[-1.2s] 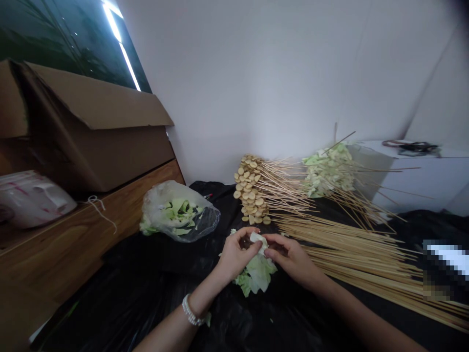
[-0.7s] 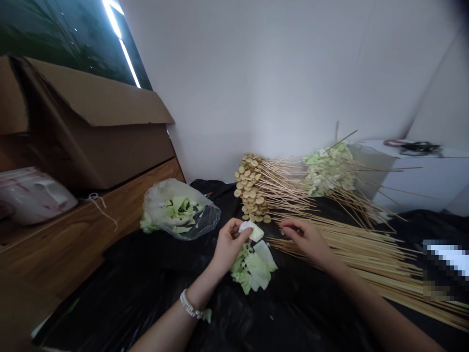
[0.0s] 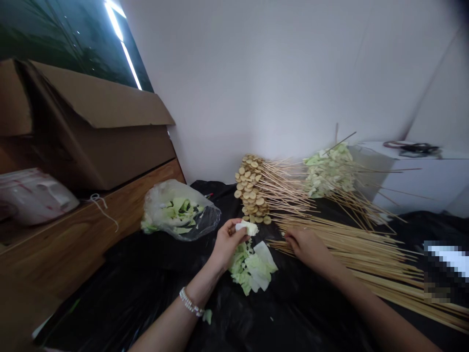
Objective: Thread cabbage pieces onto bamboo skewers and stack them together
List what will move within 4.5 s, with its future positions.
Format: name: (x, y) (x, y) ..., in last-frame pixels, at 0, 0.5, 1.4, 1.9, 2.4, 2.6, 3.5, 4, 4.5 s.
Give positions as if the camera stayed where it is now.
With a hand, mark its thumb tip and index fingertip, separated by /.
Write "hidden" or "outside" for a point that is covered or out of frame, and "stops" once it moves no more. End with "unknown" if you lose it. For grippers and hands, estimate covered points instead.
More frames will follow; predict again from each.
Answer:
thick white cabbage piece: (247, 228) (253, 231) (259, 234) (261, 239) (256, 232) (254, 230) (259, 239) (249, 228) (247, 228)
bamboo skewer: hidden (333, 267) (341, 279) (346, 286) (330, 277) (329, 275) (325, 276) (267, 234) (264, 236)
left hand: (250, 228)/(244, 223) (256, 234)/(251, 226) (262, 240)/(258, 231) (261, 245)/(261, 239) (258, 234)/(255, 231) (255, 229)/(253, 226) (262, 240)/(261, 239) (248, 228)/(249, 225) (250, 228)/(250, 226)
right hand: (289, 237)/(287, 241) (285, 243)/(265, 230) (280, 249)/(267, 243) (278, 250)/(271, 246) (276, 243)/(273, 245) (276, 243)/(271, 244) (271, 250)/(260, 245) (278, 242)/(268, 235) (278, 243)/(268, 238)

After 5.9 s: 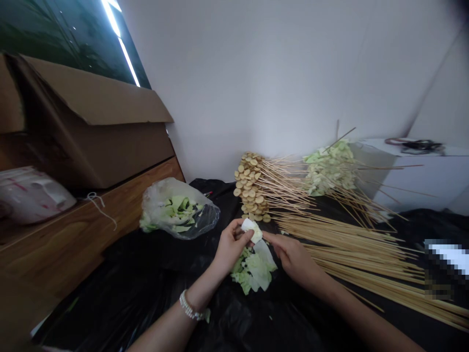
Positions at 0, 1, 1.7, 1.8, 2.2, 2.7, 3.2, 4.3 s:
thick white cabbage piece: (252, 230) (254, 232) (260, 234) (250, 226) (244, 227) (245, 226) (250, 232) (266, 221)
bamboo skewer: (319, 269) (269, 242) (272, 238) (267, 236) (263, 238) (263, 237) (265, 239) (280, 229)
thin pale cabbage piece: hidden hidden hidden hidden hidden hidden (264, 254) (257, 240)
left hand: (257, 232)/(252, 225) (255, 234)/(246, 231) (258, 236)/(250, 232) (251, 228)/(242, 224) (250, 226)/(250, 220) (245, 221)/(249, 215) (254, 227)/(256, 220) (252, 236)/(248, 236)
right hand: (275, 244)/(257, 234) (272, 242)/(268, 245) (272, 240)/(269, 241) (272, 239)/(270, 242) (270, 242)/(267, 248) (271, 240)/(268, 247) (268, 241)/(264, 248) (280, 231)/(276, 235)

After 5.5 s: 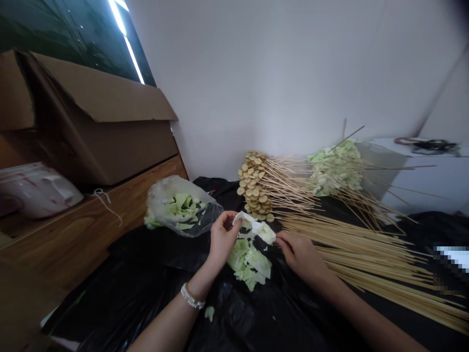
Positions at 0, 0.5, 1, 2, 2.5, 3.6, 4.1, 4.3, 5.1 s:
thick white cabbage piece: (265, 233) (265, 233) (270, 226) (271, 224) (272, 222) (266, 233) stops
bamboo skewer: (277, 240) (277, 240) (283, 233) (284, 232) (284, 230) (278, 240) stops
thin pale cabbage piece: (244, 219) (251, 223) (256, 216) (256, 215) (257, 213) (250, 225) (253, 224) stops
small green cabbage scrap: hidden hidden hidden hidden (249, 254) (240, 215) (246, 219) (246, 221) (249, 224)
left hand: (243, 220)/(240, 218) (250, 225)/(246, 221) (260, 243)/(260, 242) (263, 274)/(259, 262) (261, 268)/(257, 258) (241, 218)/(238, 216) (246, 223)/(245, 217) (246, 224)/(246, 218) (250, 228)/(249, 222)
right hand: (278, 240)/(275, 245) (278, 240)/(275, 245) (283, 233)/(280, 238) (284, 232)/(280, 237) (285, 232)/(281, 236) (279, 239)/(277, 246) stops

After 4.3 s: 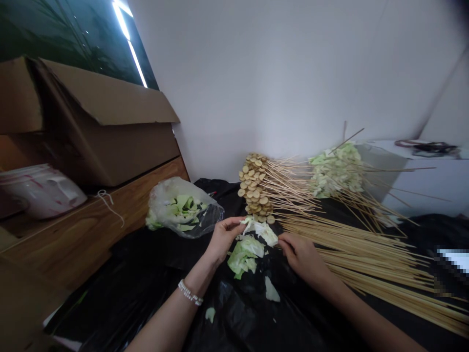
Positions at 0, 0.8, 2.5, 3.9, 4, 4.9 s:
squarish white cabbage piece: hidden hidden hidden (253, 246) (254, 247) (244, 224)
left hand: (247, 226)/(246, 220) (251, 229)/(250, 224) (245, 221)/(245, 220) (260, 250)/(260, 242) (260, 257)/(263, 246) (246, 227)/(243, 216)

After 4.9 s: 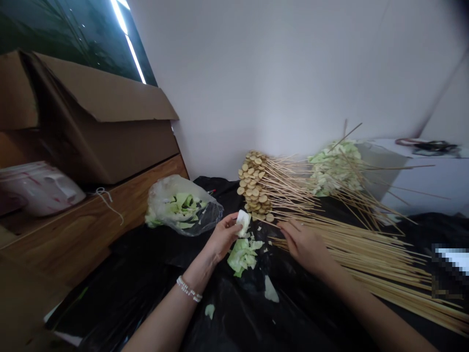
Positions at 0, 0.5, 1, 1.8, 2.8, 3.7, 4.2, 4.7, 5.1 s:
bamboo skewer: (322, 242) (325, 249) (325, 256) (267, 235) stops
squarish white cabbage piece: (243, 222) (245, 223) (249, 228) (249, 228) (252, 230) stops
left hand: (244, 225)/(242, 215) (247, 229)/(245, 223) (248, 233)/(251, 225) (242, 220)/(245, 215) (246, 220)/(250, 221) (252, 224)/(252, 227) (252, 223)/(253, 227) (253, 224)/(254, 228) (247, 221)/(242, 216)
right hand: (284, 232)/(276, 228) (283, 237)/(273, 229) (283, 241)/(272, 233) (278, 238)/(271, 239) (275, 240)/(268, 244) stops

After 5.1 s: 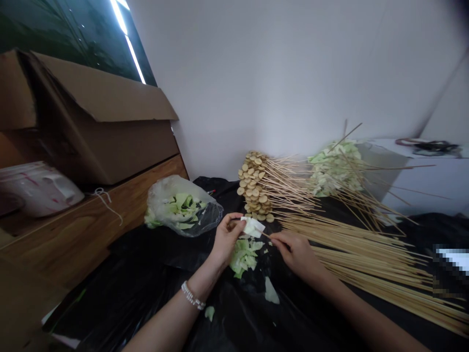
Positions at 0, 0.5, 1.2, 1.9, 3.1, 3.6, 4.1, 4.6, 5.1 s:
bamboo skewer: (267, 236) (268, 236) (280, 232) (279, 235) hidden hidden hidden hidden hidden
squarish white cabbage piece: (254, 228) (254, 229) (267, 224) (267, 228) (266, 233) hidden hidden hidden hidden
broad green cabbage leaf: (241, 257) (241, 257) (241, 257) (237, 230) (258, 231) (259, 232) (268, 226) (263, 230) (260, 239)
left hand: (247, 221)/(242, 217) (248, 224)/(245, 223) (245, 238)/(245, 233) (235, 220)/(233, 218) (261, 236)/(258, 220) (254, 237)/(253, 216) (237, 232)/(246, 225) (251, 230)/(247, 232) (255, 236)/(254, 228)
right hand: (274, 240)/(268, 244) (275, 240)/(269, 246) (281, 232)/(275, 233) (280, 236)/(275, 239) (264, 247)/(262, 239) (268, 239)/(264, 243) (277, 228)/(277, 237) (273, 232)/(272, 241) (272, 236)/(272, 247)

